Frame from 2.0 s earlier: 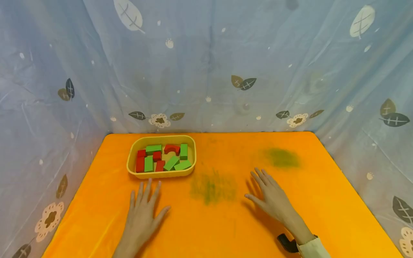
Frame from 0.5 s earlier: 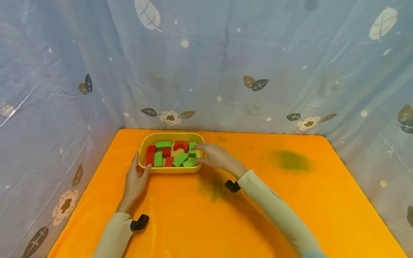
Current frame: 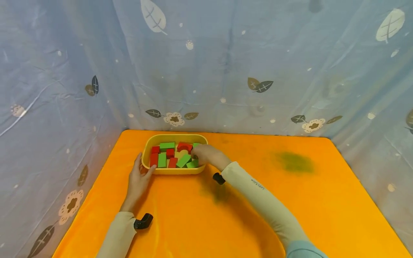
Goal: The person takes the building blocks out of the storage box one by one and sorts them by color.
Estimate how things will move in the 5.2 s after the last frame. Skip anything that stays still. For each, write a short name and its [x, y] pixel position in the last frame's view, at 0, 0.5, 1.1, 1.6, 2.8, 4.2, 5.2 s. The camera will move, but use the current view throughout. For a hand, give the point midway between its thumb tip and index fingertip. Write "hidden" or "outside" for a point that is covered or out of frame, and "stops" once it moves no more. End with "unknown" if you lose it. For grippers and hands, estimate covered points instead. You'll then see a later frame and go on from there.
green rectangular block: [192, 164] [191, 162] [196, 155] [205, 150] [220, 146] stops
right hand: [196, 162] [193, 161] [199, 151] [208, 149] [225, 144] [227, 145] [194, 144]

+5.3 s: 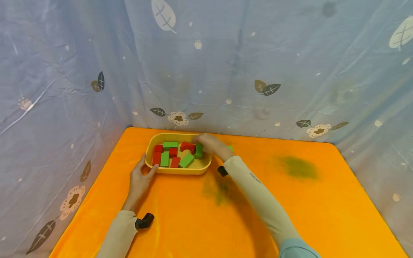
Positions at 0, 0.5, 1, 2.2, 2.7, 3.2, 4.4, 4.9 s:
green rectangular block: [199, 150] [198, 153] [197, 152] [220, 145] [235, 148] [249, 150] stops
right hand: [197, 145] [199, 147] [197, 145] [223, 146] unknown

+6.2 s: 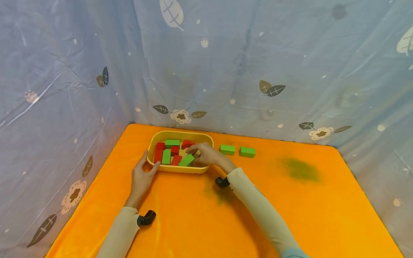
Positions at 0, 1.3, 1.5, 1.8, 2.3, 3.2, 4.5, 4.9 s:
green rectangular block: [187, 160] [234, 151] [242, 151] [256, 151] [270, 153] stops
right hand: [190, 158] [239, 155] [247, 155] [261, 154] [275, 156] [279, 152] [176, 152] [166, 154]

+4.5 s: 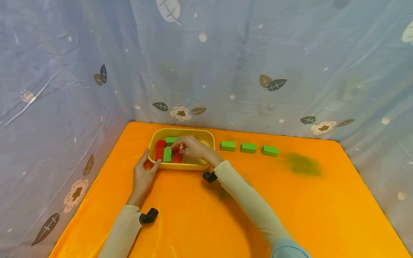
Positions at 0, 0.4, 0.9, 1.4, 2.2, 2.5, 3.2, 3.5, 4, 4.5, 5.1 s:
green rectangular block: [167, 155] [167, 155] [169, 156] [173, 156] [192, 152] [200, 150] [237, 146] [257, 147] [286, 148] [293, 156] [293, 157]
right hand: [176, 150] [166, 152] [172, 153] [176, 154] [197, 153] [205, 150] [244, 148] [263, 148] [293, 150] [300, 158] [292, 150]

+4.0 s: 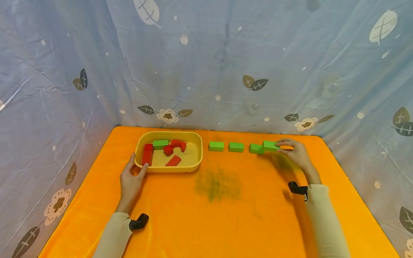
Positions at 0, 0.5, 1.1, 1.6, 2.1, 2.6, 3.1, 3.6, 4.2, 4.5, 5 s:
green rectangular block: [271, 146] [279, 153] stops
green rectangular block: [161, 144] [161, 144] [161, 144] [161, 144] [161, 144] [161, 144] [161, 144] [160, 146] [163, 144] [173, 143] [199, 142]
right hand: [278, 148] [286, 155] [277, 147] [238, 137] [194, 138] [169, 137] [162, 141] [163, 145] [167, 142] [177, 142] [204, 142]

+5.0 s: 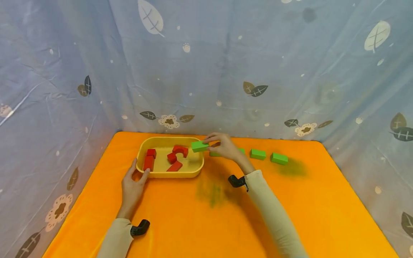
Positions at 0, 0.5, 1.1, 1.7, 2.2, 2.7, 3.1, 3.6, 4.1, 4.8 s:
green rectangular block: [200, 146] [229, 144] [271, 149] [301, 162] stops
red wedge block: [175, 166] [175, 166] [175, 166] [175, 166] [175, 166] [175, 166] [175, 166] [175, 166] [174, 167] [184, 163]
right hand: [205, 146] [235, 146] [278, 150] [308, 162] [309, 164] [298, 154] [253, 149] [187, 161] [177, 166] [188, 161]

